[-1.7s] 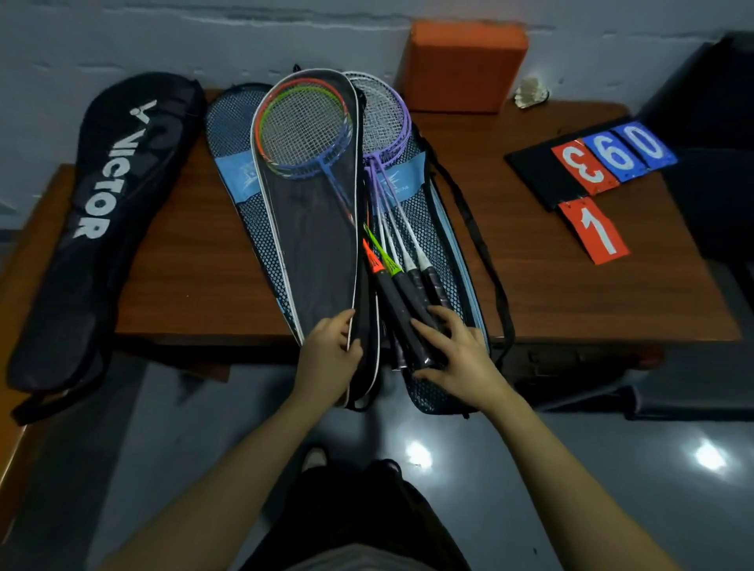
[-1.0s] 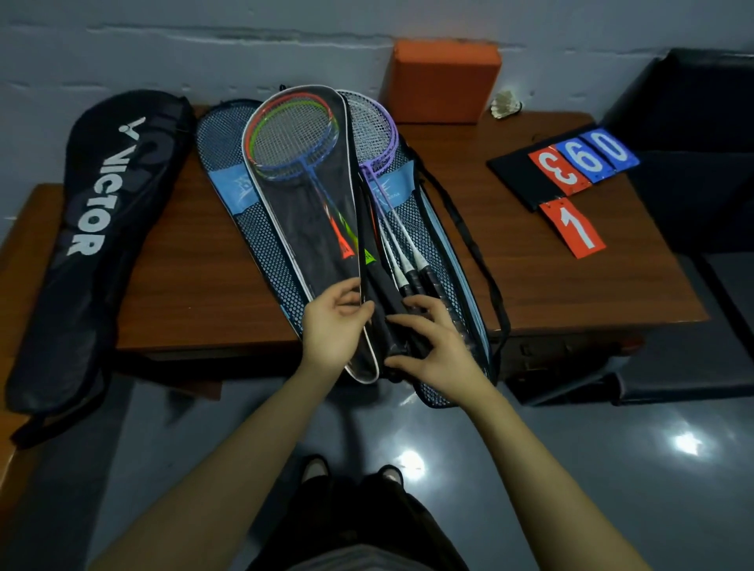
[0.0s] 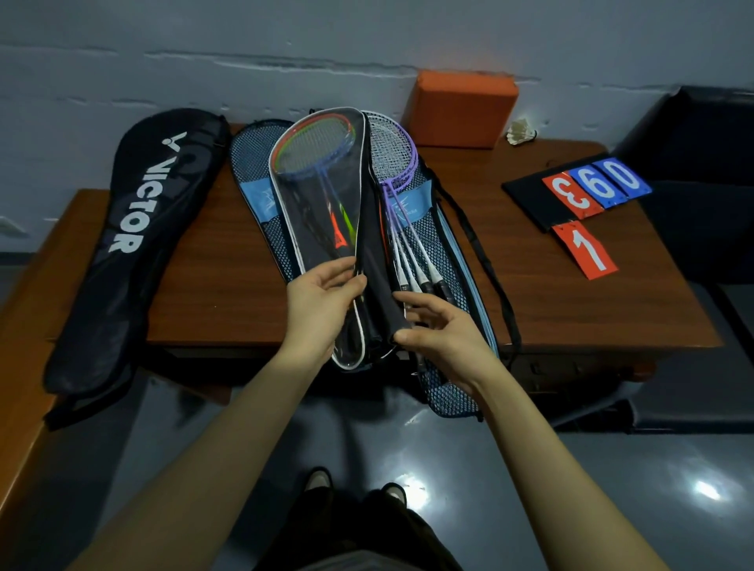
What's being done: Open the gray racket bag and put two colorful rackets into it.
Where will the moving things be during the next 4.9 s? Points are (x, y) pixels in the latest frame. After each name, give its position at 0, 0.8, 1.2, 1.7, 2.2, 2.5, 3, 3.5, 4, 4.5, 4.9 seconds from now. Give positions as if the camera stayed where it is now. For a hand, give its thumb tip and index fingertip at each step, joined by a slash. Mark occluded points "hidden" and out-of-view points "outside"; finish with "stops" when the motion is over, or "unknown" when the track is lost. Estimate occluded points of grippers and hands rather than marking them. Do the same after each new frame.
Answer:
gray racket bag with clear front: (330, 231) (312, 235) (326, 235) (360, 232) (357, 220) (343, 210) (346, 203) (344, 203) (341, 207) (336, 195) (325, 179)
pair of orange and green rackets: (336, 217) (321, 217) (329, 218) (352, 220) (352, 220) (352, 220) (352, 220) (352, 220) (349, 246) (347, 232) (334, 221)
left hand: (365, 279)/(357, 259) (347, 310)/(340, 288) (372, 305)/(360, 286) (394, 310)/(395, 288) (390, 286)/(390, 260) (363, 198)/(361, 180) (361, 145)/(355, 139) (348, 141)/(344, 125) (334, 147)/(325, 127) (326, 131)/(317, 112) (316, 134)/(311, 113)
right hand: (395, 342)/(393, 297) (359, 342)/(364, 313) (378, 338)/(384, 303) (429, 316)/(431, 301) (425, 291)/(437, 278) (386, 205)/(398, 192) (372, 168)/(375, 159) (351, 175)/(354, 165) (367, 168)/(364, 161) (345, 144)/(346, 138) (315, 123)/(321, 94)

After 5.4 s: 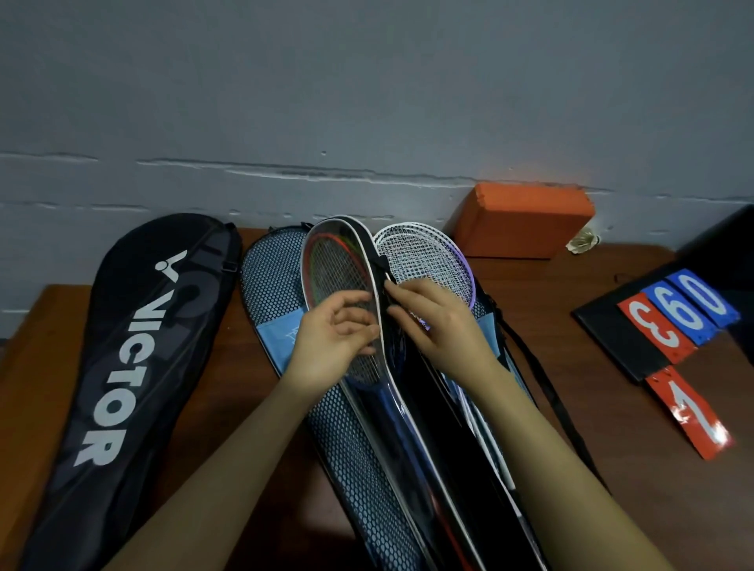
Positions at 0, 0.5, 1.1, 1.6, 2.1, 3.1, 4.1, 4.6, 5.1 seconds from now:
gray racket bag with clear front: (401, 400) (408, 402) (405, 392) (389, 413) (377, 403) (401, 420) (413, 397) (428, 411) (430, 415)
pair of orange and green rackets: (410, 453) (416, 452) (418, 442) (396, 441) (396, 441) (396, 441) (417, 402) (427, 416) (427, 416)
left hand: (379, 327)/(377, 296) (382, 308)/(376, 254) (383, 274)/(386, 261) (370, 264)/(370, 248) (406, 346)/(406, 346) (455, 401)/(456, 403) (510, 439)/(508, 434) (556, 522)/(559, 505) (558, 505)/(557, 495)
right hand: (393, 304)/(387, 282) (410, 293)/(401, 286) (411, 293)/(405, 291) (446, 367)/(439, 367) (430, 368)/(426, 368) (483, 442)/(475, 438) (579, 520)/(573, 517) (600, 559)/(592, 555) outside/(598, 568)

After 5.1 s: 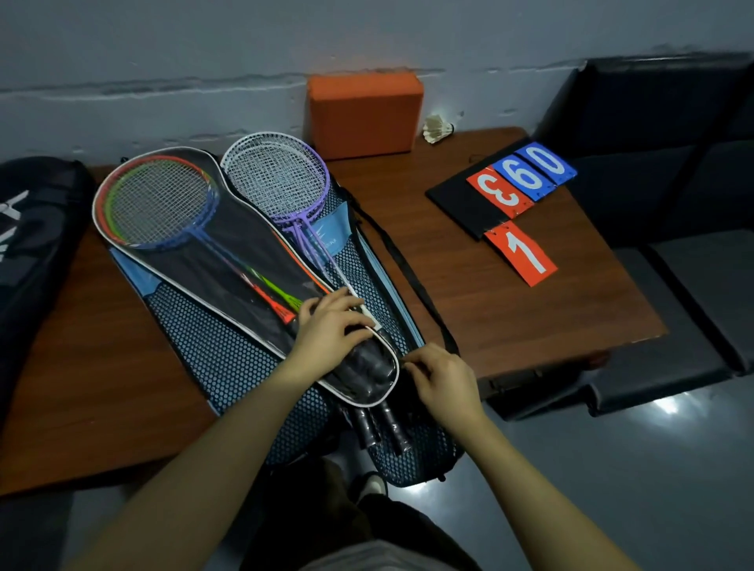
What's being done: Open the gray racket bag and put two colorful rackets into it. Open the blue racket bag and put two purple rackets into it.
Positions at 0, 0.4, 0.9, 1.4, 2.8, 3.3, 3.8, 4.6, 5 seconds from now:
gray racket bag with clear front: (245, 268) (238, 276) (241, 280) (182, 274) outside outside outside stops
pair of orange and green rackets: (239, 268) (235, 273) (228, 278) (155, 263) outside outside outside stops
blue mesh racket bag: (214, 344) (214, 344) (214, 344) (214, 344) (214, 344) (214, 344) (214, 344) (217, 301) (206, 296)
left hand: (371, 323)/(374, 318) (305, 340)/(262, 315) (292, 333)/(253, 315) (181, 329)/(164, 301) outside outside (111, 339)/(118, 319) (180, 292)/(156, 270) (159, 256)/(153, 226)
right hand: (409, 363)/(405, 362) (343, 327)/(345, 298) (313, 324)/(312, 283) (249, 322)/(248, 286) outside outside/(7, 390) (193, 324)/(209, 310) (250, 293)/(247, 285) (240, 292)/(238, 287)

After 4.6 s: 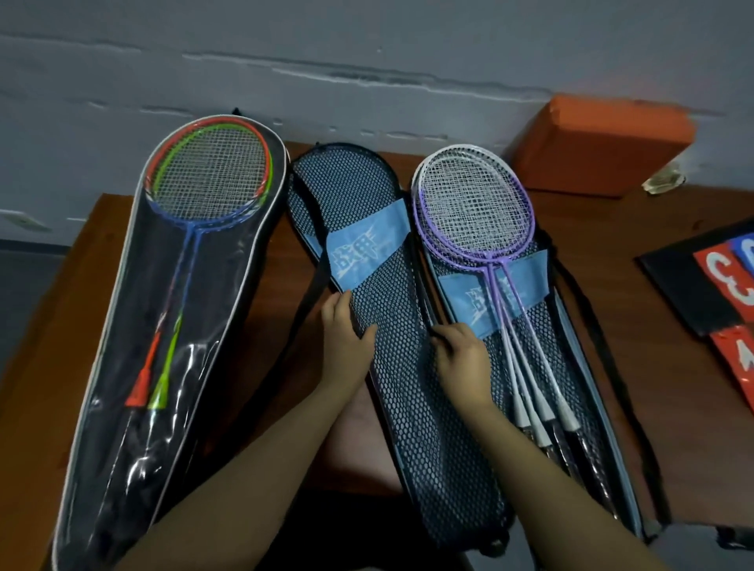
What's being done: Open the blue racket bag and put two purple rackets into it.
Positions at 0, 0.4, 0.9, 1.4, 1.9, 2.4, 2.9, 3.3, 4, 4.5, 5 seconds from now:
blue mesh racket bag: (398, 336) (407, 343) (380, 351) (385, 364) (376, 373) (354, 382) (371, 394) (390, 372) (429, 363) (433, 370) (425, 358)
pair of purple and white rackets: (527, 347) (527, 347) (527, 347) (527, 347) (527, 347) (527, 347) (527, 347) (527, 347) (523, 340) (514, 346) (512, 334)
left hand: (374, 324)/(351, 291) (389, 301)/(389, 264) (350, 297)/(328, 262) (417, 280)/(402, 259) (369, 307)/(372, 283) (335, 307)/(341, 285) (365, 321)/(359, 269) (370, 308)/(377, 270) (433, 308)/(424, 286) (428, 311)/(418, 291) (423, 312)/(417, 293)
right hand: (438, 341)/(433, 328) (439, 345)/(436, 337) (420, 319)/(422, 297) (399, 340)/(422, 330) (397, 343)/(411, 309) (373, 357)/(372, 332) (392, 311)/(386, 285) (433, 314)/(437, 299) (535, 335)/(543, 319) (516, 349)/(515, 342) (509, 332)/(508, 318)

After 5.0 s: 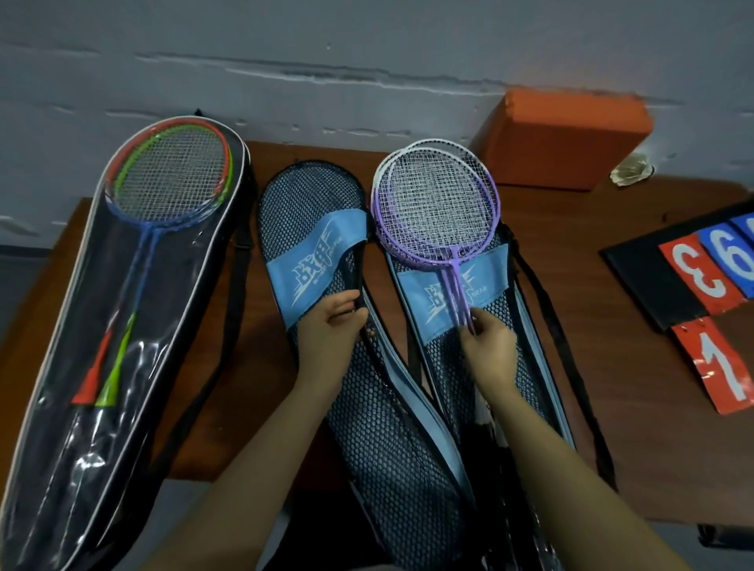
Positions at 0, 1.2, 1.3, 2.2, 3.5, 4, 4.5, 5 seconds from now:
blue mesh racket bag: (359, 353) (386, 371) (389, 372) (394, 368) (323, 327) (286, 325) (296, 338) (291, 331)
pair of purple and white rackets: (469, 330) (536, 364) (545, 375) (531, 439) (417, 365) (379, 364) (378, 388) (373, 367)
left hand: (363, 308)/(358, 289) (388, 293)/(379, 271) (389, 290)/(379, 268) (410, 300)/(399, 254) (352, 306)/(359, 263) (312, 331)/(313, 296) (339, 305)/(343, 285) (313, 325)/(317, 315)
right hand: (463, 327)/(463, 314) (521, 342)/(511, 364) (533, 357)/(528, 376) (526, 441)/(503, 420) (402, 343)/(396, 341) (371, 346)/(367, 345) (371, 368)/(362, 375) (362, 332)/(358, 329)

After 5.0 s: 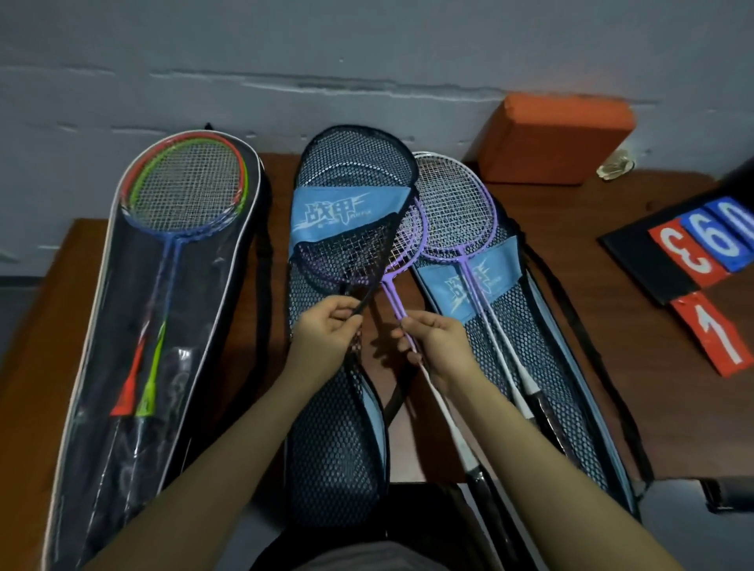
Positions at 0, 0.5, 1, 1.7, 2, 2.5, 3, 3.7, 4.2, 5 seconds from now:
blue mesh racket bag: (336, 324) (321, 313) (314, 328) (331, 359) (322, 376) (306, 380) (302, 402) (274, 446) (214, 501) (220, 455)
pair of purple and white rackets: (418, 353) (403, 348) (405, 368) (398, 397) (375, 413) (359, 421) (347, 432) (329, 443) (284, 454) (255, 441)
left hand: (356, 317)/(360, 306) (336, 345)/(329, 317) (348, 399)/(321, 352) (364, 461)/(341, 416) (353, 475)/(344, 446) (311, 480)/(310, 449) (323, 496)/(324, 457) outside/(347, 550) outside/(310, 558) outside/(268, 535)
right hand: (400, 323)/(397, 319) (392, 325)/(385, 327) (402, 367)/(404, 353) (472, 487)/(455, 491) (418, 513)/(401, 529) (389, 516)/(364, 526) (354, 532)/(345, 515) (372, 527)/(391, 476) (392, 507)/(338, 492) outside/(299, 520)

